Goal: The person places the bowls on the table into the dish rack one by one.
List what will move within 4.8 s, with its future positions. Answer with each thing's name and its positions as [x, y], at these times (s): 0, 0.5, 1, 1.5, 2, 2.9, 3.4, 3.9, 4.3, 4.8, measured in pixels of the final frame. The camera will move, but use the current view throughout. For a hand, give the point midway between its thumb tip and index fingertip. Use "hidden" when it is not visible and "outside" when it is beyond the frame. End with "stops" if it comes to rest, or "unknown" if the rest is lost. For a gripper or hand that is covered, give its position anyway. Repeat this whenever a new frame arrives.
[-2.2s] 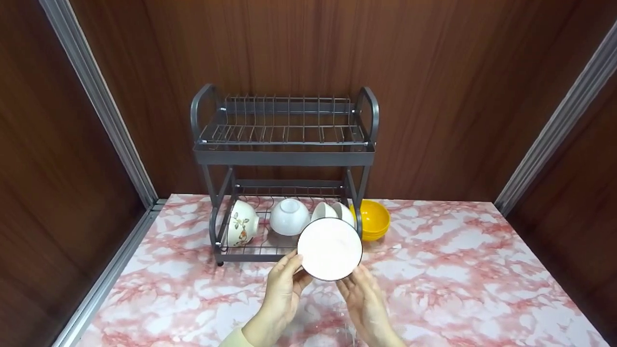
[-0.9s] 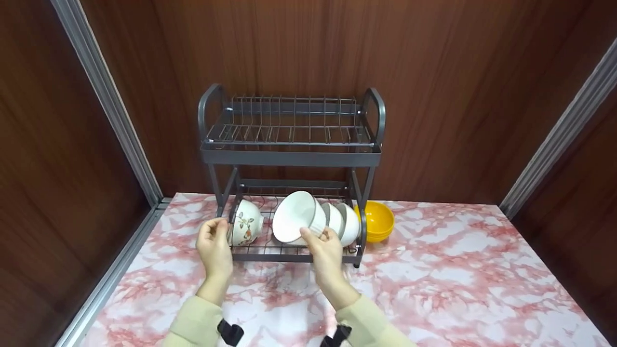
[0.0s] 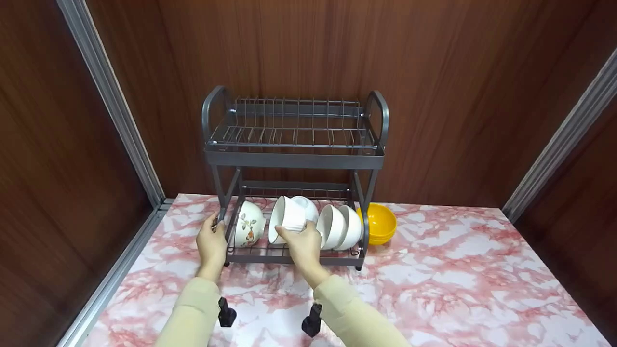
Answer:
white ribbed bowl: [286, 219] [283, 217] [278, 215] [273, 216] [268, 216] [264, 217] [263, 218] [262, 220] stops
right hand: [291, 222] [285, 223] [279, 222] [272, 223] [268, 225] [266, 225] [265, 226] [264, 228] [269, 227] [301, 222]

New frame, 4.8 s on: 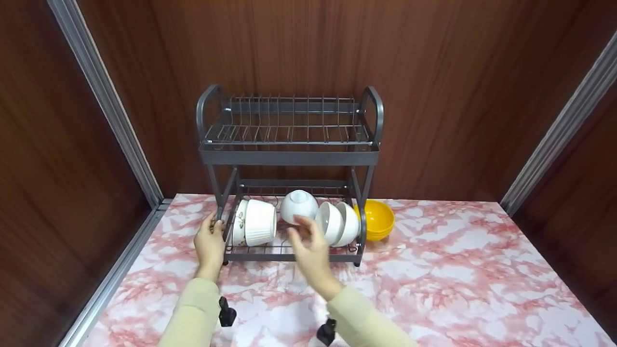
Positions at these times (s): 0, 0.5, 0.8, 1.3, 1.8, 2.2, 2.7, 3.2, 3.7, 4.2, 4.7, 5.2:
yellow plastic bowl: [377, 217] [377, 217] [377, 217] [377, 217] [376, 217] [375, 218] [376, 218] [377, 218] [382, 212] [397, 200] [412, 196] [385, 206]
left hand: [222, 212] [222, 213] [222, 213] [222, 213] [222, 212] [222, 212] [222, 212] [222, 212] [222, 212] [222, 213] [222, 212] [281, 210]
right hand: [297, 220] [398, 195] [413, 199] [395, 221] [394, 224] [397, 218] [399, 213] [401, 210] [408, 205] [425, 199] [438, 195] [411, 197]

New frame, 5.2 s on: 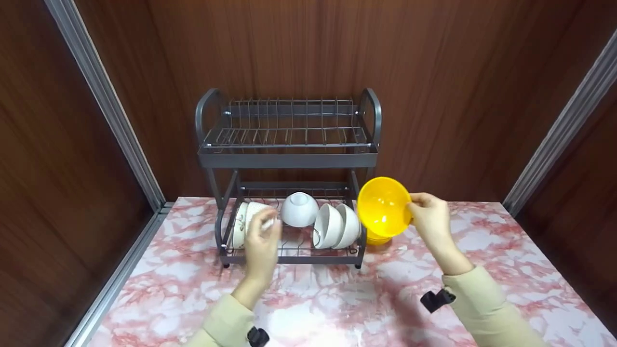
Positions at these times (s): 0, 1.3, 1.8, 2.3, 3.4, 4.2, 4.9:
yellow plastic bowl: [385, 207] [336, 250] [334, 256] [331, 257] [329, 192] [311, 179] [322, 181]
left hand: [282, 213] [323, 254] [322, 265] [320, 266] [220, 216] stops
right hand: [411, 198] [362, 234] [354, 252] [351, 255] [346, 193] [320, 179] [332, 183]

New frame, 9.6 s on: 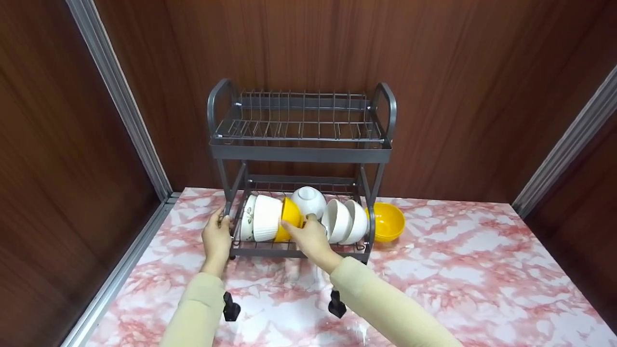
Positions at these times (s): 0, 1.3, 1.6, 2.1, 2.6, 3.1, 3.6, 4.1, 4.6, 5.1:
yellow plastic bowl: [388, 221] [388, 221] [388, 221] [387, 220] [388, 223] [387, 224] [390, 217] [402, 209] [407, 207] [396, 217]
left hand: [230, 208] [230, 208] [230, 208] [230, 208] [230, 208] [230, 208] [230, 207] [230, 207] [229, 209] [274, 205]
right hand: [297, 217] [426, 211] [417, 219] [404, 229] [407, 228] [408, 221] [412, 214] [426, 208] [430, 206] [421, 211]

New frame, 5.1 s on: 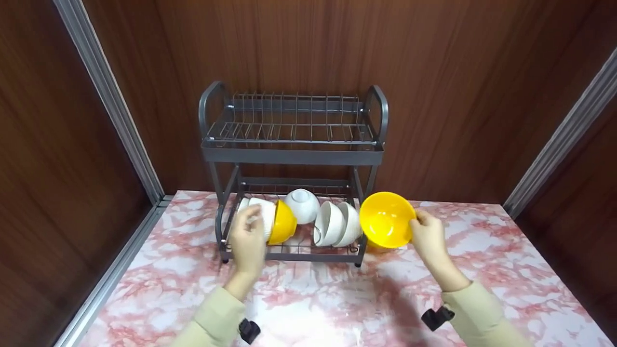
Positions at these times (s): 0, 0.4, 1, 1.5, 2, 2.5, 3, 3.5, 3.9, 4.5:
yellow plastic bowl: [388, 220] [359, 237] [339, 244] [334, 244] [328, 219] [318, 213] [308, 215] [304, 219] stops
left hand: [267, 208] [326, 233] [326, 248] [321, 247] [264, 221] [215, 217] [220, 218] stops
right hand: [414, 213] [385, 225] [363, 233] [358, 242] [347, 221] [328, 210] [312, 214] [307, 215] stops

